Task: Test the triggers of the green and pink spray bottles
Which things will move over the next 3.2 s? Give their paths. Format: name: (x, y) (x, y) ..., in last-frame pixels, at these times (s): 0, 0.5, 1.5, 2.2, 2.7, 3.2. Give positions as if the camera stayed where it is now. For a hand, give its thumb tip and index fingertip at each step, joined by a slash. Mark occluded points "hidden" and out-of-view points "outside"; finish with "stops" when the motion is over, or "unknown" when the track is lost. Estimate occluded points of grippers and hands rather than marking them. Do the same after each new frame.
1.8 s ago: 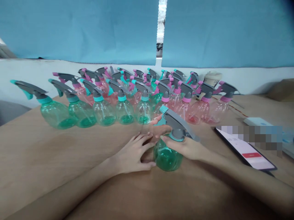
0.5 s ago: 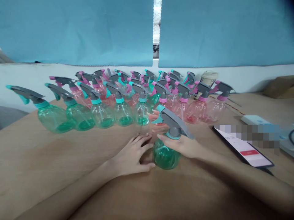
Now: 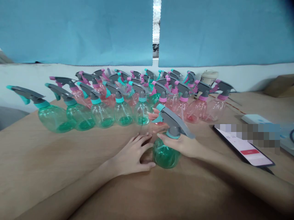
green spray bottle: (167, 149) hidden hidden (172, 155) (169, 150) (169, 150)

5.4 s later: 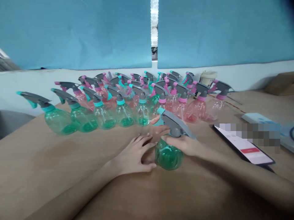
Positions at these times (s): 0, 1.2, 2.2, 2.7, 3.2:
green spray bottle: (170, 150) outside (24, 134) (22, 134) outside
green spray bottle: (60, 120) (60, 120) (60, 128) (55, 131) (70, 165)
left hand: (154, 168)/(157, 143) (26, 198)/(12, 173) (46, 129)/(29, 122) (43, 130)/(19, 122) (66, 190)/(52, 162)
right hand: (164, 138)/(155, 122) outside (37, 131)/(61, 115) (26, 138)/(62, 121) (48, 184)/(74, 147)

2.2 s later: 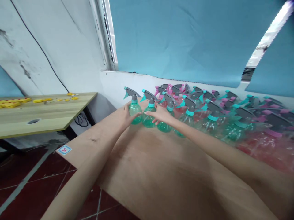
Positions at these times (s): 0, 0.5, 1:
green spray bottle: (135, 112) (135, 111) (144, 117)
green spray bottle: (150, 116) (149, 117) (179, 152)
left hand: (141, 113)/(132, 104) (140, 113)/(129, 102) (186, 174)/(176, 144)
right hand: (145, 113)/(153, 105) (143, 116)/(153, 110) (184, 163)/(182, 138)

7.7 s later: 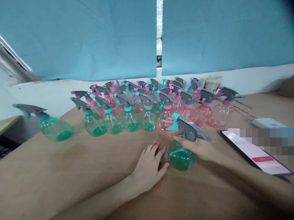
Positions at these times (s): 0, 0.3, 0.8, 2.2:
right hand: (175, 136)/(171, 137) (175, 136)/(172, 138) (175, 137)/(173, 137) (180, 137)/(179, 133)

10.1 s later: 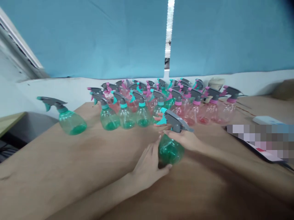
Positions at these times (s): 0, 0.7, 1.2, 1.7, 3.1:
green spray bottle: (171, 147) (57, 157) (68, 134) (77, 127) (85, 123)
green spray bottle: (110, 117) (110, 117) (107, 122) (110, 121) (152, 149)
left hand: (168, 166)/(163, 139) (99, 148)/(90, 137) (89, 134)/(80, 125) (93, 126)/(83, 120) (159, 159)/(146, 131)
right hand: (165, 133)/(157, 118) (73, 143)/(80, 127) (93, 105)/(101, 97) (98, 105)/(109, 105) (147, 134)/(160, 133)

